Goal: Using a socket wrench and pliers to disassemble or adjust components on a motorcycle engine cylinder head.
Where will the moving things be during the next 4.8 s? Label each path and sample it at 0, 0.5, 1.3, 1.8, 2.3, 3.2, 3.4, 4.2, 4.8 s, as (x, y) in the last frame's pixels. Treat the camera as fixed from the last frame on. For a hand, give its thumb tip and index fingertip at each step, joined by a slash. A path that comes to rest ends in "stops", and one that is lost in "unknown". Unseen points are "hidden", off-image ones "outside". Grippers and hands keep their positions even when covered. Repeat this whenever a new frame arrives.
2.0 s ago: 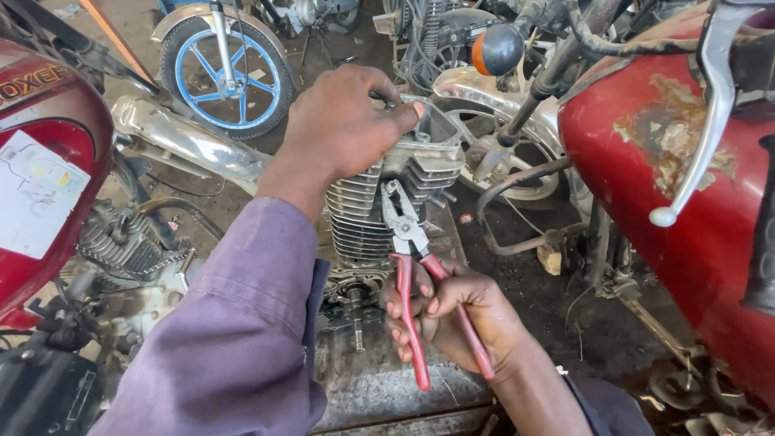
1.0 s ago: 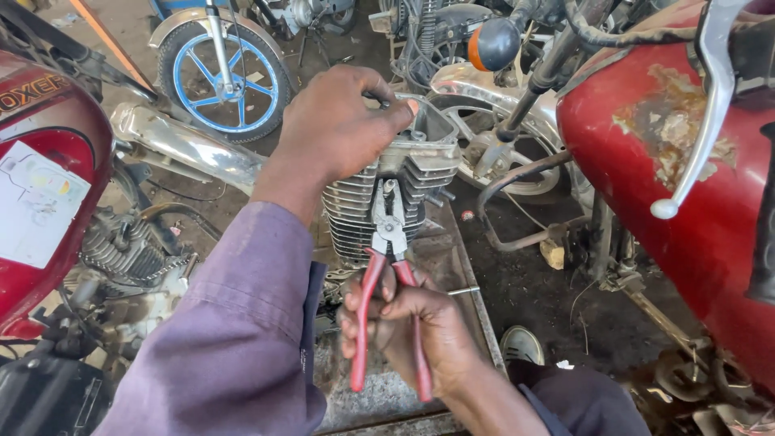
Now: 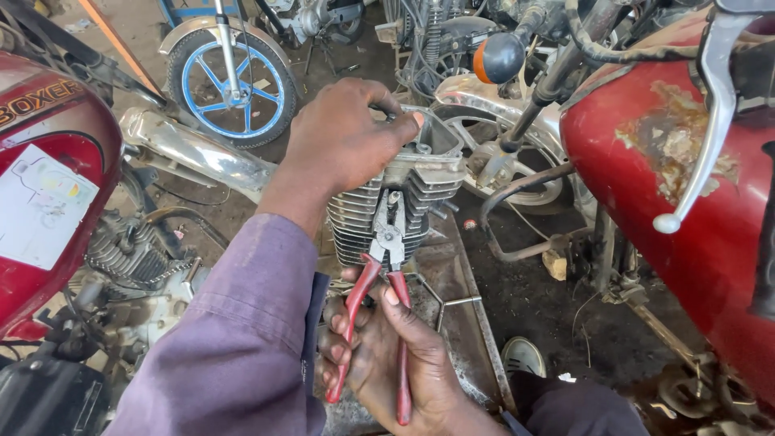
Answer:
red-handled pliers: (385, 263) (404, 258) (387, 260) (406, 260) (406, 263) (384, 262) (406, 260) (392, 262) (389, 263)
right hand: (383, 294)/(348, 277) (407, 294)/(377, 293) (385, 288)/(347, 287) (413, 288)/(379, 297) (407, 304)/(378, 301) (375, 287)/(341, 284) (403, 292)/(368, 296) (388, 288)/(348, 287) (384, 290)/(348, 292)

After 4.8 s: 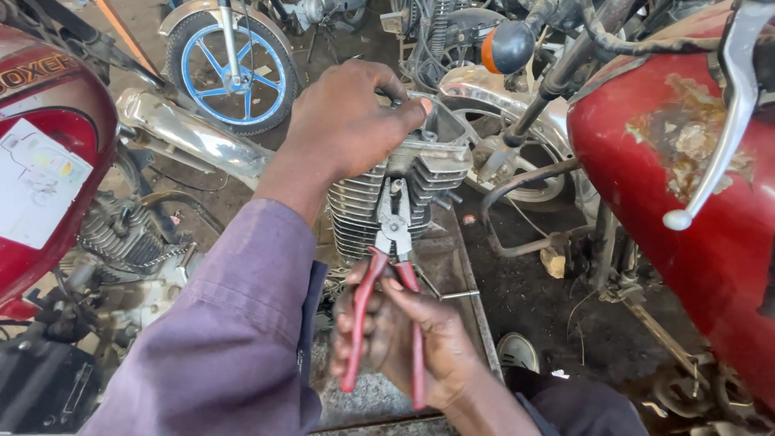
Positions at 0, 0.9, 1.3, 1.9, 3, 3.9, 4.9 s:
red-handled pliers: (391, 253) (415, 257) (392, 258) (396, 261) (387, 261) (414, 257) (388, 262)
right hand: (385, 281)/(349, 282) (416, 293)/(387, 295) (383, 291)/(351, 283) (384, 297)/(351, 287) (373, 296)/(342, 286) (415, 300)/(383, 293) (377, 326)/(344, 286)

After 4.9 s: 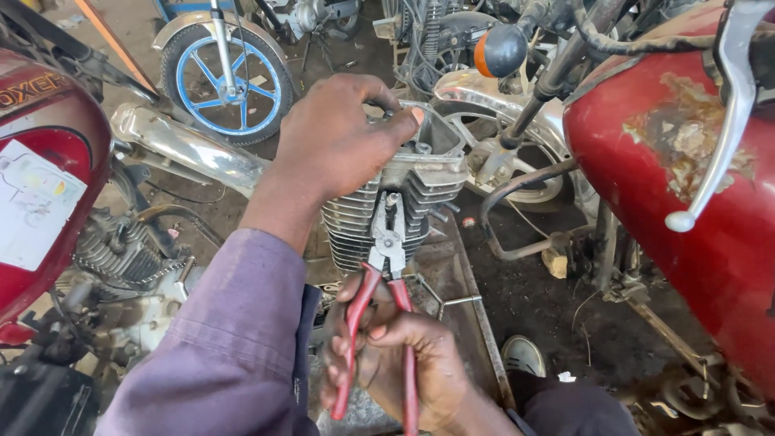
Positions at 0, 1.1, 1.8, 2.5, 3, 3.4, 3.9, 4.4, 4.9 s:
red-handled pliers: (385, 270) (385, 275) (398, 269) (385, 270) (389, 270) (415, 266) (417, 265) (421, 263) (409, 266)
right hand: (375, 336)/(341, 296) (371, 329)/(322, 278) (393, 305)/(354, 305) (376, 296)/(341, 297) (375, 301)/(338, 295) (416, 296)/(381, 306) (422, 302)/(387, 305) (430, 290)/(386, 297) (412, 292)/(375, 301)

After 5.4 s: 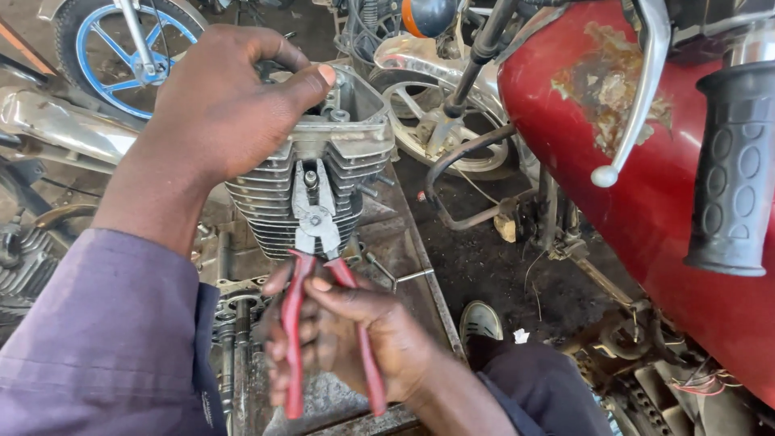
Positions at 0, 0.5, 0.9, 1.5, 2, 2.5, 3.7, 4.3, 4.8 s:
right hand: (304, 286)/(269, 295) (298, 287)/(263, 292) (297, 284)/(265, 291) (298, 280)/(261, 289) (299, 284)/(265, 291) (313, 287)/(282, 298) (302, 312)/(264, 290) (293, 313)/(261, 290) (317, 304)/(282, 294)

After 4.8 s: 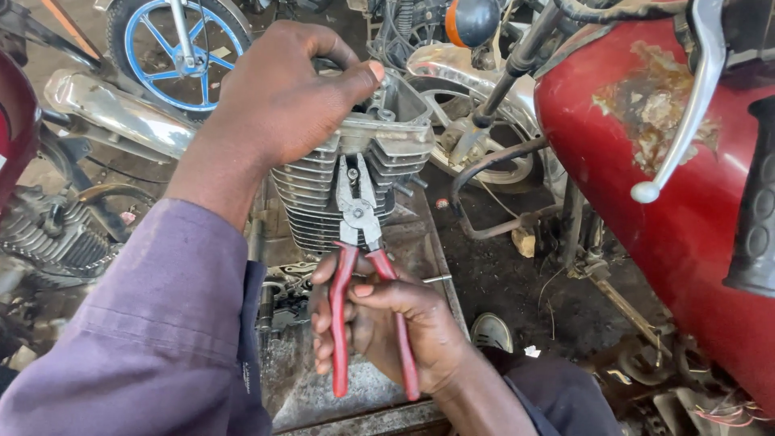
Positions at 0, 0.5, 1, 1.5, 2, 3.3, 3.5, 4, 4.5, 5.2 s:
red-handled pliers: (361, 245) (362, 248) (346, 254) (346, 250) (362, 246) (356, 247) (351, 245) (341, 251) (342, 253) (378, 246)
right hand: (352, 295)/(318, 283) (366, 310)/(309, 279) (331, 308)/(300, 292) (329, 294)/(298, 286) (356, 284)/(323, 292) (350, 271)/(312, 287) (346, 265)/(303, 281) (333, 270)/(293, 280) (331, 275)/(292, 284) (380, 276)/(354, 288)

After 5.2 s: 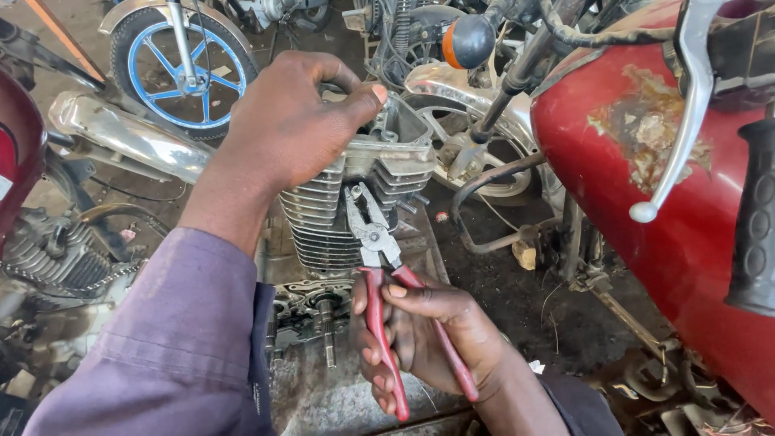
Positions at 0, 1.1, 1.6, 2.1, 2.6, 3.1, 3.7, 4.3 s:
red-handled pliers: (384, 266) (370, 259) (354, 262) (351, 262) (356, 261) (368, 258) (368, 267) (346, 268)
right hand: (386, 297)/(360, 308) (366, 278)/(333, 297) (345, 281)/(309, 294) (338, 287)/(308, 294) (335, 296)/(310, 297) (354, 291)/(327, 300) (356, 294)/(328, 308) (341, 285)/(282, 264)

